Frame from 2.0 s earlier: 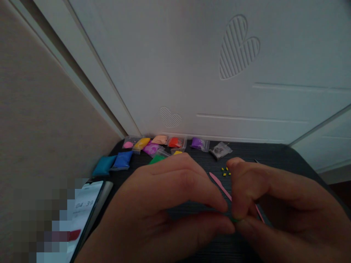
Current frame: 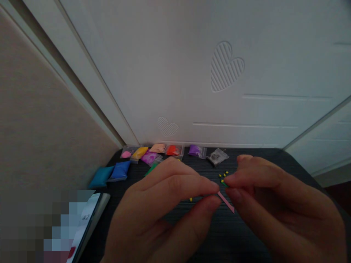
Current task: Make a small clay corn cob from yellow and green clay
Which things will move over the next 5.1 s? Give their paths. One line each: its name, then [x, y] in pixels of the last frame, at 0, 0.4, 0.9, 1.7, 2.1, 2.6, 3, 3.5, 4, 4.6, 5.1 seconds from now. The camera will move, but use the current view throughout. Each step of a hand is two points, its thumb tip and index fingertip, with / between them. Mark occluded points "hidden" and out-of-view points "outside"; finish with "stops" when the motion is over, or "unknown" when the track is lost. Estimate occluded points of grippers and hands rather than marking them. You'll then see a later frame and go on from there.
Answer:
small green clay leaf: [224, 186] [220, 186] [223, 190] [222, 191] [220, 189] [213, 181] [215, 181] stops
left hand: [210, 202]/[220, 195] [207, 199]/[223, 196] [205, 201]/[221, 197] [208, 199]/[220, 196] [206, 192]/[216, 189] [206, 189]/[212, 184] [210, 194]/[216, 186] [211, 196]/[218, 188] [204, 193]/[212, 185] [206, 196]/[216, 184] [203, 194]/[214, 185]
right hand: [231, 191]/[230, 189] [229, 192]/[222, 189] [229, 195]/[225, 190] [224, 198]/[224, 190] [222, 194]/[221, 190] [223, 191]/[213, 182] [223, 188]/[214, 183] [224, 188]/[218, 187] [222, 193]/[217, 181] [220, 193]/[219, 190] [218, 193]/[217, 188]

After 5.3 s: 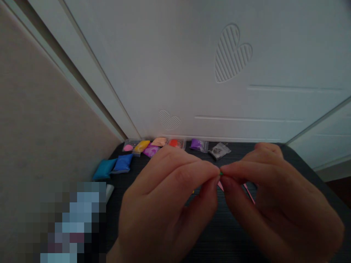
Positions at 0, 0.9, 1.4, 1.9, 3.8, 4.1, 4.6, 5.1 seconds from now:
small green clay leaf: [221, 175] [221, 173] [221, 176] [220, 175] [222, 166] [215, 186] [222, 211] [219, 211]
yellow clay corn cob: [194, 192] [194, 192] hidden hidden [197, 188] [199, 179] [206, 204] [211, 208]
left hand: [208, 186]/[220, 178] [207, 181]/[221, 175] [209, 178]/[218, 170] [211, 177]/[217, 173] [198, 186]/[197, 186] [195, 179]/[198, 178] [200, 205]/[210, 201] [203, 208]/[215, 204]
right hand: [223, 185]/[223, 176] [228, 187]/[232, 176] [223, 191]/[222, 168] [226, 192]/[222, 174] [236, 177]/[228, 170] [227, 195]/[220, 191] [225, 217]/[225, 218] [221, 214]/[223, 214]

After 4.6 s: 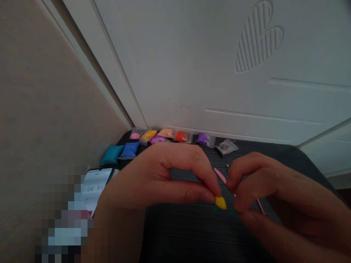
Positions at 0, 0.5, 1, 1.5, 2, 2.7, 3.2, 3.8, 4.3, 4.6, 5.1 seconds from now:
small green clay leaf: [237, 212] [234, 211] [234, 208] [233, 197] [238, 191] [241, 182] [238, 174] stops
yellow clay corn cob: [220, 202] [225, 207] [226, 208] [227, 200] [232, 192] [236, 185] [235, 180] [236, 176] [236, 179] stops
left hand: [213, 202]/[226, 200] [216, 206]/[232, 204] [217, 208]/[233, 205] [217, 201]/[230, 196] [225, 191]/[235, 186] [230, 188]/[237, 183] [227, 184]/[232, 177] [230, 180]/[239, 174] [223, 187]/[236, 174] [223, 185]/[237, 173] [223, 185]/[245, 174]
right hand: [240, 218]/[241, 220] [236, 215]/[240, 215] [239, 210]/[237, 211] [237, 205]/[242, 202] [244, 200]/[245, 197] [243, 197]/[247, 190] [237, 194]/[241, 180] [240, 187]/[242, 176] [245, 191]/[240, 179] [244, 193]/[238, 178] [244, 193]/[241, 177]

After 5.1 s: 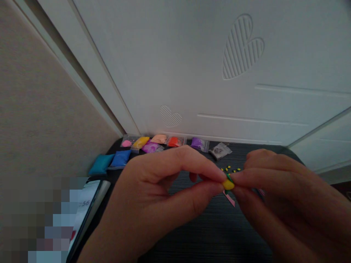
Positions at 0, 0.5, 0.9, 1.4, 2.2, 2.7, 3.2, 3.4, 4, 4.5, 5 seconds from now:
small green clay leaf: [229, 178] [228, 178] [228, 177] [229, 179] [229, 185] [230, 183] [231, 180] [243, 172] [234, 173] [227, 175] [227, 171]
yellow clay corn cob: [228, 185] [227, 184] [227, 183] [228, 184] [223, 182] [225, 182] [226, 181] [238, 177] [231, 180] [222, 181] [223, 177]
left hand: [215, 192]/[235, 180] [217, 193]/[229, 181] [216, 189]/[225, 177] [223, 189]/[232, 182] [215, 192]/[226, 174] [213, 193]/[227, 168] [215, 192]/[230, 170] [214, 187]/[230, 168] [222, 189]/[236, 179] [216, 183]/[225, 172] [216, 182]/[222, 171]
right hand: [237, 199]/[232, 183] [233, 200]/[234, 186] [231, 194]/[229, 184] [235, 193]/[234, 189] [232, 200]/[232, 182] [229, 201]/[229, 177] [229, 199]/[229, 179] [237, 184]/[232, 173] [236, 181]/[226, 170] [238, 182]/[234, 168] [229, 192]/[231, 183]

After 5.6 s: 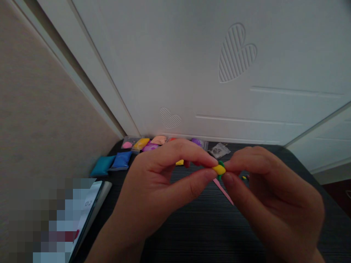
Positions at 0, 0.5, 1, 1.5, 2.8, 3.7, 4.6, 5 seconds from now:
small green clay leaf: [222, 164] [220, 164] [220, 164] [219, 168] [217, 169] [223, 183] [222, 185] [220, 168]
yellow clay corn cob: [219, 169] [217, 168] [217, 169] [215, 171] [214, 173] [219, 179] [219, 182] [217, 174]
left hand: [213, 175]/[218, 166] [208, 175]/[218, 165] [207, 177]/[219, 166] [209, 180]/[219, 168] [206, 181]/[213, 169] [209, 185]/[225, 178] [209, 189]/[229, 184] [203, 178]/[212, 167]
right hand: [226, 181]/[225, 174] [224, 181]/[223, 175] [226, 180]/[224, 175] [225, 182]/[219, 175] [226, 186]/[219, 178] [224, 181]/[224, 182] [222, 182]/[220, 184] [227, 184]/[225, 179]

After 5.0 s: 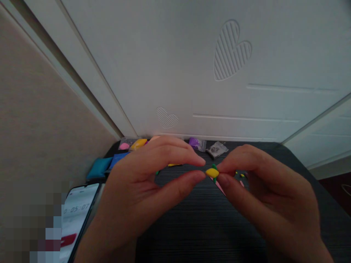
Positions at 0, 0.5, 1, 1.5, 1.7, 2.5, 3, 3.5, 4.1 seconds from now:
small green clay leaf: [215, 167] [210, 167] [209, 171] [211, 172] [213, 172] [222, 171] [223, 170] [220, 167] [216, 165]
left hand: [198, 179]/[207, 167] [200, 176]/[205, 157] [201, 178]/[207, 154] [203, 181]/[209, 149] [203, 181]/[208, 149] [204, 184]/[214, 153] [207, 183]/[219, 162] [207, 178]/[219, 169] [205, 175]/[213, 166]
right hand: [222, 183]/[220, 179] [219, 186]/[210, 171] [222, 183]/[215, 170] [216, 186]/[206, 168] [215, 184]/[206, 171] [218, 181]/[215, 174] [219, 179]/[216, 172] [226, 171]/[216, 161] [219, 179]/[216, 172]

